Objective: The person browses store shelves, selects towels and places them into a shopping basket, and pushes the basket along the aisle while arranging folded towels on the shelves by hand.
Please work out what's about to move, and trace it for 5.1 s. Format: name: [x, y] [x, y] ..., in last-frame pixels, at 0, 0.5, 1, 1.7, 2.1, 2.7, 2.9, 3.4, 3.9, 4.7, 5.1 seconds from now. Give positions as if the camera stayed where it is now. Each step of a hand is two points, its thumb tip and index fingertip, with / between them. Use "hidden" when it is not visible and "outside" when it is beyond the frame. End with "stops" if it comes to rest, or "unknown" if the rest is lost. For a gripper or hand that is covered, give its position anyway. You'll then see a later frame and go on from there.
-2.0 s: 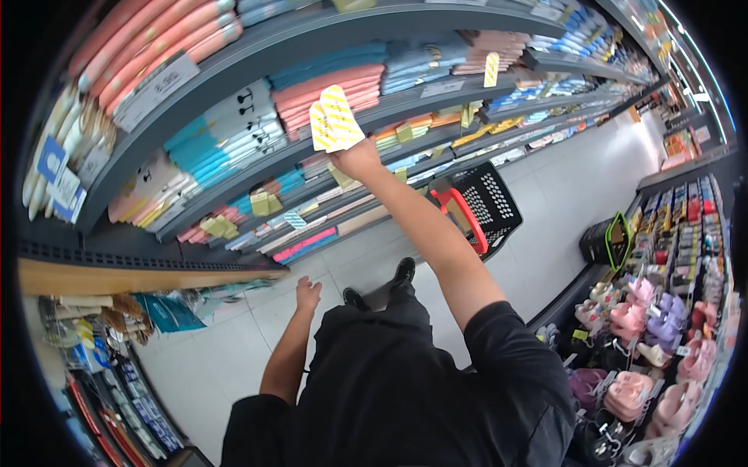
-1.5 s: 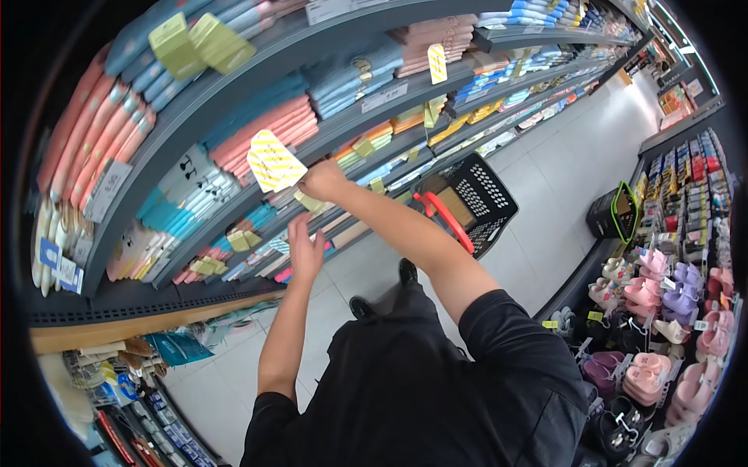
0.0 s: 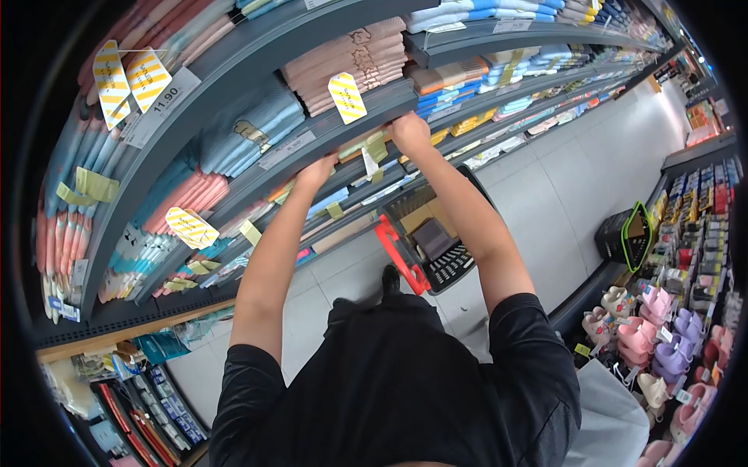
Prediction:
folded white towel with black panda design: hidden [364, 139] [365, 144] [364, 201] [351, 211] [344, 216] [345, 199] [339, 185] [358, 154] [371, 136] [366, 139]
left hand: [336, 151]/[332, 146] [313, 137]/[316, 131] [340, 143]/[339, 131] [339, 195]/[348, 184] [318, 202]/[335, 197] [318, 218]/[331, 200] [318, 201]/[329, 194] [311, 194]/[320, 186] [334, 157]/[338, 155] [347, 139]/[335, 128] [353, 148]/[336, 139]
right hand: [390, 128]/[392, 119] [389, 105]/[388, 101] [385, 117]/[382, 111] [381, 183]/[384, 155] [366, 184]/[362, 172] [366, 175]/[346, 172] [379, 159]/[355, 168] [378, 150]/[357, 164] [375, 125]/[373, 113] [372, 104]/[374, 89] [367, 104]/[366, 94]

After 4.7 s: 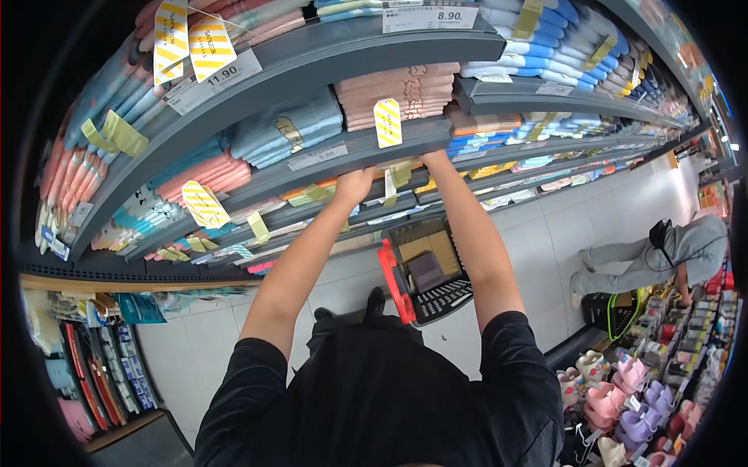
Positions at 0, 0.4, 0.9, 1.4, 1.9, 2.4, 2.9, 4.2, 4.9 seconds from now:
folded white towel with black panda design: [397, 162] [392, 165] [392, 164] [373, 169] [372, 172] [379, 169] [366, 172] [376, 168] [376, 168]
left hand: [374, 160]/[365, 147] [379, 170]/[363, 157] [371, 179]/[358, 169] [353, 194]/[341, 175] [375, 194]/[375, 177] [377, 194]/[374, 185] [354, 250]/[353, 244] [312, 287]/[312, 279] [322, 295]/[321, 290]
right hand: [404, 131]/[410, 117] [400, 131]/[401, 120] [402, 128]/[407, 116] [386, 131]/[390, 119] [368, 134]/[372, 120] [370, 140]/[373, 126] [359, 165]/[362, 149] [357, 198]/[354, 192] [347, 204]/[355, 205]

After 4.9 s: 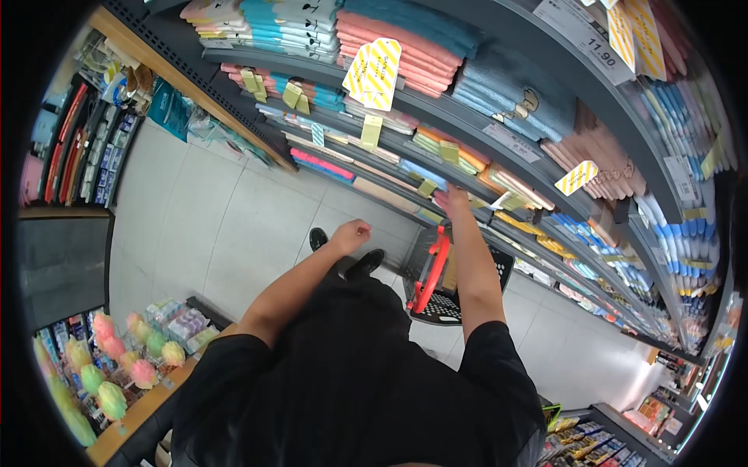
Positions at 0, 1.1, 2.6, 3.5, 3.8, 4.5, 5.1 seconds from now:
black shopping basket with red handle: [449, 277] [449, 277] [450, 275] [455, 277] [466, 284] [507, 308] [523, 310]
left hand: [367, 234]/[367, 228] [409, 161]/[406, 156] [398, 251]/[419, 232] [393, 252]/[408, 236] [443, 274]/[457, 267] [484, 306]/[501, 297] [512, 307]/[516, 305]
right hand: [447, 178]/[448, 183] [451, 177]/[444, 180] [410, 257]/[416, 256] [430, 261]/[441, 260] [436, 265]/[449, 262] [482, 294]/[489, 290] [499, 309]/[501, 311]

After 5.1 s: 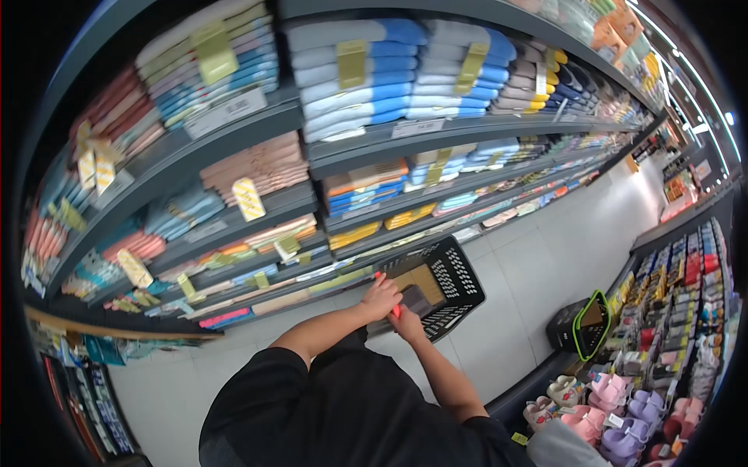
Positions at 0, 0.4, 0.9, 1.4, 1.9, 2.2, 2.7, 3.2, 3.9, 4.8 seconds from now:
black shopping basket with red handle: [430, 288] [447, 275] [458, 277] [461, 285] [462, 283] [463, 277] [466, 268] [475, 263] [489, 254] [515, 245]
left hand: [392, 304]/[396, 299] [414, 285]/[415, 283] [425, 285]/[428, 275] [426, 304]/[431, 282] [431, 296]/[434, 288] [431, 298]/[430, 296] [435, 297]/[433, 295] [446, 288]/[444, 285] [466, 275]/[467, 271] [504, 261]/[503, 260]
right hand: [388, 314]/[397, 313] [409, 296]/[416, 297] [423, 300]/[426, 301] [427, 306]/[427, 302] [429, 309]/[432, 302] [428, 305]/[432, 301] [437, 303]/[440, 304] [448, 292]/[449, 294] [464, 281]/[466, 283] [501, 266]/[502, 268]

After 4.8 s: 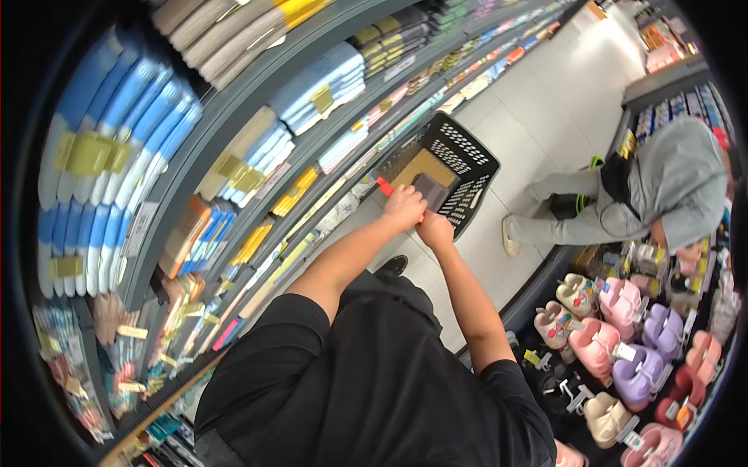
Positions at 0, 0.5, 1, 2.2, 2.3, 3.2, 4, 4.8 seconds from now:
black shopping basket with red handle: [436, 176] [432, 183] [450, 166] [489, 115] [491, 113] [531, 104] [545, 85] [549, 65]
left hand: [418, 211]/[418, 209] [411, 217]/[409, 216] [425, 206]/[423, 204] [466, 155]/[467, 150] [469, 153]/[474, 146] [524, 120]/[517, 107] [540, 104]/[530, 104] [540, 83]/[537, 82]
right hand: [417, 218]/[422, 217] [408, 227]/[414, 223] [422, 216]/[427, 211] [467, 166]/[474, 155] [472, 163]/[476, 154] [508, 138]/[510, 136] [526, 113]/[528, 115] [539, 88]/[543, 92]

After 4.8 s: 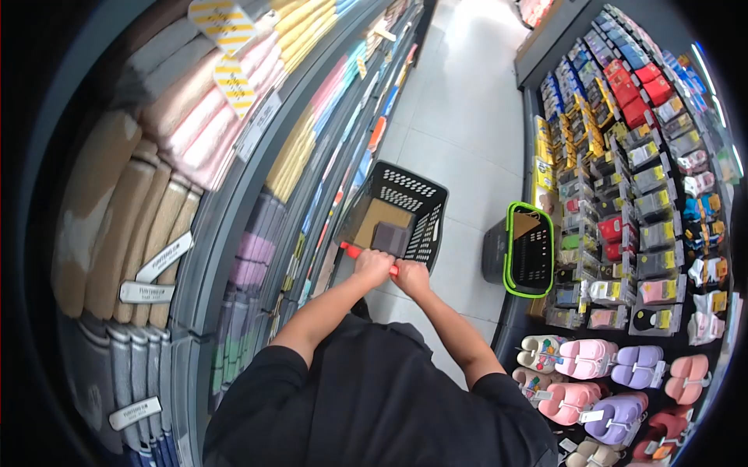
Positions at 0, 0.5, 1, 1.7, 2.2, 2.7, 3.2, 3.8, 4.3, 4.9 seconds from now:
black shopping basket with red handle: [395, 218] [396, 215] [394, 215] [392, 216] [400, 208] [417, 190] [420, 186] [411, 190] [407, 195] [398, 222]
left hand: [389, 266]/[386, 265] [391, 265]/[388, 262] [390, 266]/[389, 262] [391, 264]/[389, 259] [396, 251]/[393, 248] [408, 225]/[405, 221] [412, 228]/[410, 221] [407, 228]/[407, 215] [397, 232]/[400, 219] [390, 266]/[390, 257]
right hand: [392, 271]/[399, 270] [397, 269]/[400, 265] [396, 268]/[398, 265] [396, 264]/[399, 262] [397, 259]/[399, 250] [411, 240]/[413, 235] [420, 238]/[419, 231] [412, 232]/[411, 225] [402, 237]/[405, 234] [392, 272]/[393, 267]

